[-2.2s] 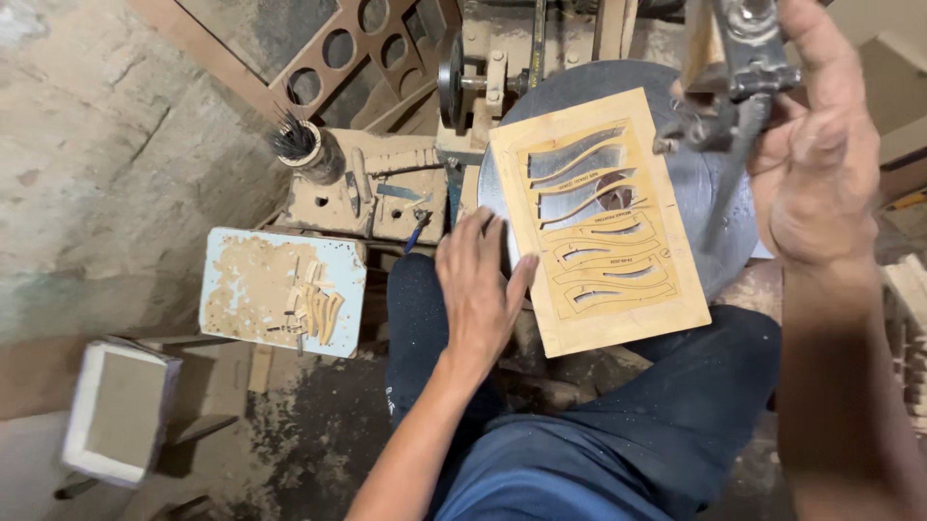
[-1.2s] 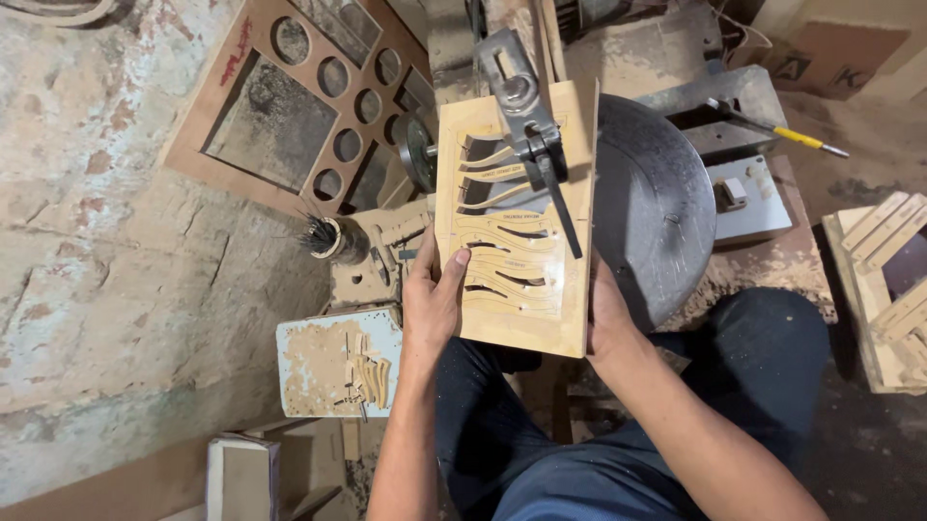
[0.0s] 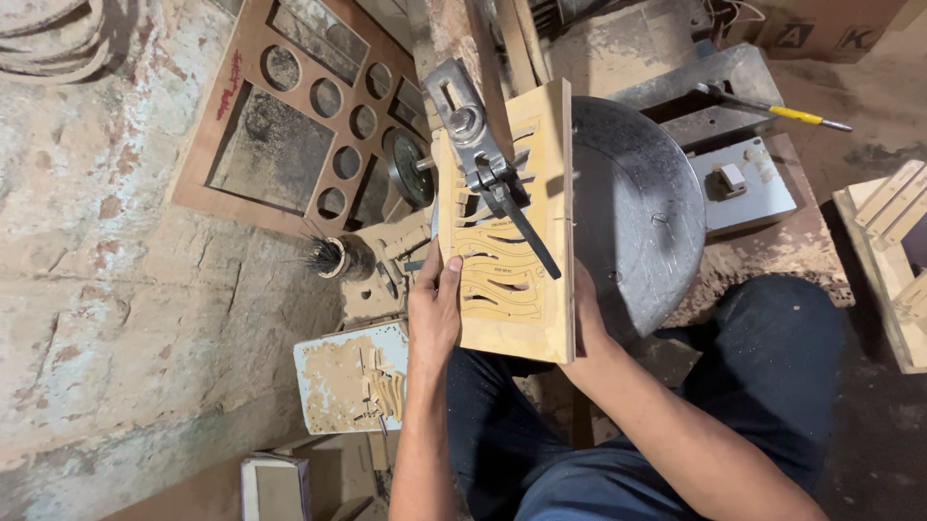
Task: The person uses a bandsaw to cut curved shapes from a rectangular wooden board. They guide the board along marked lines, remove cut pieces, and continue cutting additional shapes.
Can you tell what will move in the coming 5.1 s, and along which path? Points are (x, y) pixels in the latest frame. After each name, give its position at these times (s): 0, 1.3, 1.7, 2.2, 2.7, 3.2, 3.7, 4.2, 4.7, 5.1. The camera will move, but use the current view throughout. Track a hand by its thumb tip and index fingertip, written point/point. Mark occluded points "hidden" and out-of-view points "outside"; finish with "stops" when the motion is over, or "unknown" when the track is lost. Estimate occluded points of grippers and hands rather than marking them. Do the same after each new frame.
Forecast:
rectangular wooden board with curved cutouts: (504, 226) (519, 215) (519, 215) (519, 215) (517, 234) (516, 224) (525, 209) stops
left hand: (455, 259)/(445, 233) (564, 228)/(553, 190) (558, 218)/(546, 190) (565, 210)/(558, 205) (491, 235)/(451, 193) (546, 257)/(528, 208) (541, 247)/(539, 198) (554, 268)/(533, 191) (544, 337)/(536, 243) (541, 335)/(536, 245)
right hand: (553, 245)/(520, 241) (465, 162)/(453, 128) (461, 153)/(456, 129) (473, 140)/(478, 80) (400, 101)/(404, 83) (723, 210)/(728, 185) (572, 251)/(576, 206) (583, 250)/(597, 212) (579, 252)/(588, 207) (580, 254)/(592, 214)

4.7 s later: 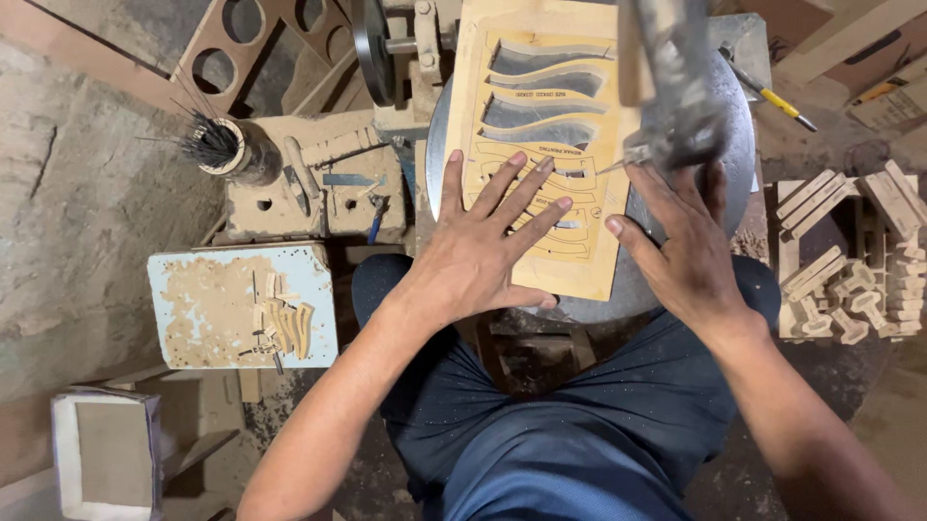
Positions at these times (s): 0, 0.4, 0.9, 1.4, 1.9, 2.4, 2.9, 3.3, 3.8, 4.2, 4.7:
rectangular wooden board with curved cutouts: (539, 149) (541, 146) (544, 142) (539, 150) (528, 166) (543, 209) (551, 219) (555, 222) (561, 219) (556, 214) (550, 216)
left hand: (548, 313)/(565, 201) (545, 310)/(564, 203) (546, 309)/(562, 201) (561, 307)/(572, 197) (591, 131)/(601, 96) (582, 158)/(590, 107) (580, 165)/(589, 119) (571, 159)/(582, 109) (568, 160)/(572, 108) (565, 157)/(566, 105) (560, 153)/(553, 102)
right hand: (611, 220)/(627, 167) (611, 223)/(628, 176) (610, 219)/(626, 174) (608, 223)/(626, 170) (609, 221)/(621, 170) (659, 185)/(657, 174) (623, 292)/(647, 244) (633, 268)/(653, 224) (658, 248)/(668, 208) (656, 245)/(663, 205) (672, 217)/(673, 180)

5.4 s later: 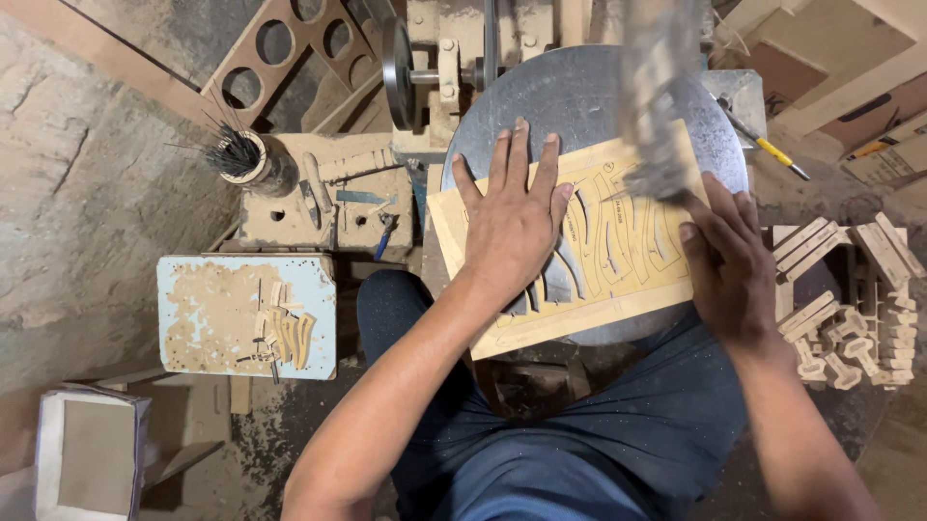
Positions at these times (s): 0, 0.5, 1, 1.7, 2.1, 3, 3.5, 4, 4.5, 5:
rectangular wooden board with curved cutouts: (574, 237) (576, 236) (568, 233) (568, 229) (565, 224) (563, 216) (566, 211) (566, 210) (572, 195) (576, 188)
left hand: (567, 186)/(549, 138) (471, 218)/(410, 183) (461, 227)/(440, 199) (462, 225)/(447, 202) (461, 219)/(446, 198) (461, 209)/(410, 186) (460, 202)/(410, 176) (463, 185)/(410, 159) (464, 167)/(413, 137) (471, 151)/(423, 115)
right hand: (688, 228)/(688, 195) (684, 223)/(684, 188) (680, 211)/(676, 181) (680, 199)/(670, 168) (678, 200)/(671, 163) (684, 185)/(674, 156) (686, 180)/(671, 148) (681, 185)/(692, 143) (691, 178)/(691, 131) (693, 177)/(692, 137)

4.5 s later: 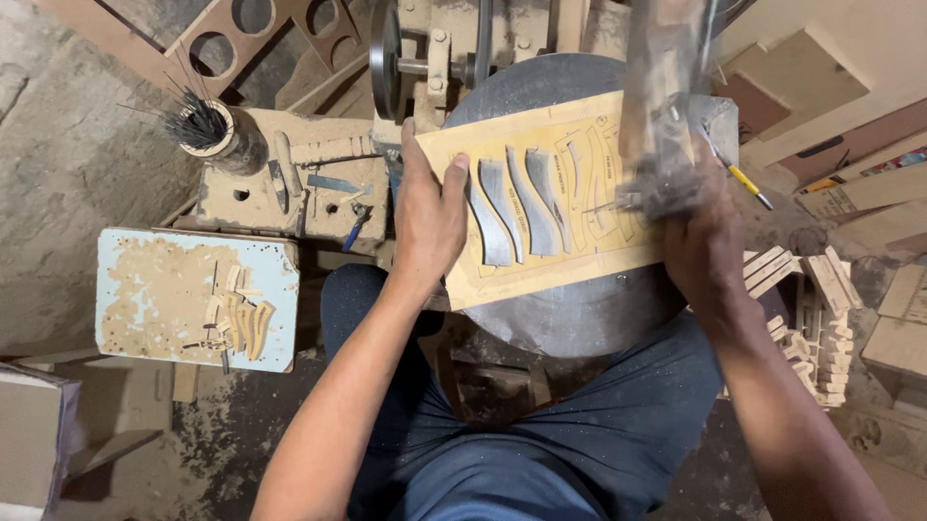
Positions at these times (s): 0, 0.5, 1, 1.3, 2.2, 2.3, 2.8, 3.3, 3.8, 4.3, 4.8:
rectangular wooden board with curved cutouts: (562, 197) (566, 190) (572, 185) (575, 177) (588, 168) (589, 163) (558, 180) (547, 189) (543, 188) (542, 185) (540, 224)
left hand: (457, 158)/(404, 121) (464, 141)/(416, 99) (474, 131)/(425, 88) (480, 115)/(430, 69) (494, 92)/(452, 43) (493, 89)/(451, 41) (442, 190)/(399, 172) (464, 247)/(467, 217) (466, 245)/(470, 219) (500, 224)/(489, 199) (588, 168)/(591, 109)
right hand: (677, 191)/(680, 145) (679, 190)/(681, 151) (678, 188)/(685, 148) (676, 194)/(679, 146) (638, 214)/(675, 174) (600, 246)/(655, 196) (622, 231)/(660, 176) (608, 220)/(628, 195) (612, 225)/(644, 180) (597, 242)/(632, 160) (619, 230)/(657, 160)

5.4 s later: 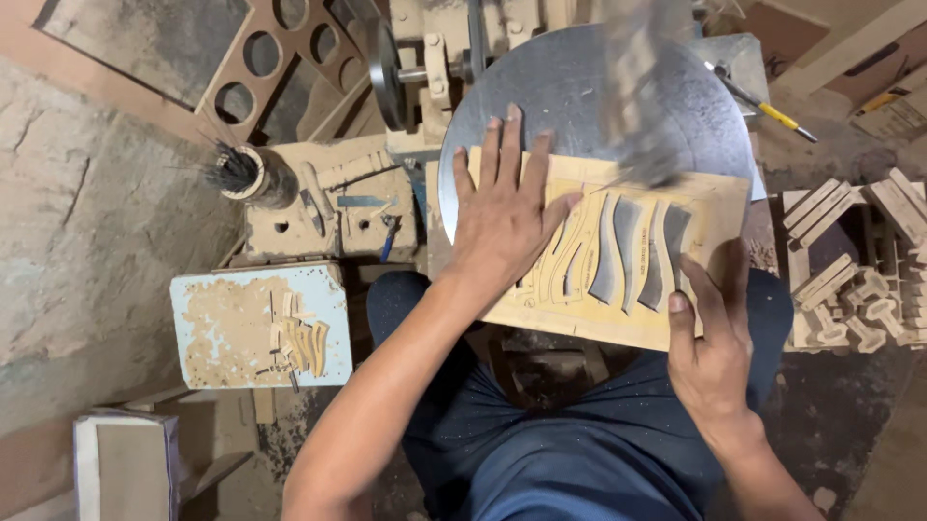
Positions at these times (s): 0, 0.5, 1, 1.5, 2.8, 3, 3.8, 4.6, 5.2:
rectangular wooden board with curved cutouts: (603, 250) (597, 244) (597, 240) (592, 239) (592, 229) (592, 228) (592, 219) (587, 211) (585, 206)
left hand: (580, 192)/(547, 128) (580, 221)/(566, 150) (582, 220)/(562, 152) (580, 219)/(556, 146) (578, 210)/(547, 138) (578, 207)/(546, 135) (576, 202)/(536, 133) (571, 194)/(528, 127) (569, 185)/(526, 119)
right hand: (677, 298)/(690, 260) (691, 271)/(707, 229) (695, 263)/(709, 220) (695, 254)/(707, 212) (695, 233)/(704, 199) (695, 232)/(706, 195) (699, 213)/(708, 176) (699, 200)/(701, 161) (698, 199)/(703, 165)

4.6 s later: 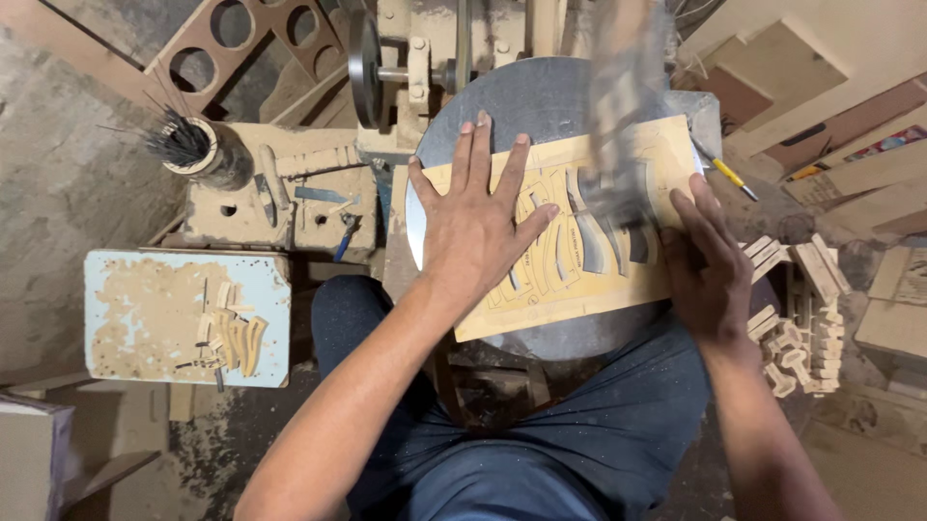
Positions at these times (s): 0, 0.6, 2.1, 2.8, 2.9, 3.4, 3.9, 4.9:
rectangular wooden board with curved cutouts: (566, 229) (564, 224) (577, 206) (584, 197) (584, 197) (584, 191) (588, 188) (594, 183)
left hand: (554, 210)/(519, 137) (554, 201)/(518, 129) (563, 177)/(536, 107) (571, 164)/(551, 95) (572, 162)/(555, 91) (574, 155)/(561, 88) (577, 148)/(568, 81) (578, 145)/(567, 74)
right hand: (671, 232)/(678, 195) (669, 231)/(677, 199) (681, 220)/(685, 187) (681, 221)/(685, 188) (681, 225)/(677, 195) (677, 243)/(677, 197) (669, 237)/(677, 199) (632, 249)/(686, 199)

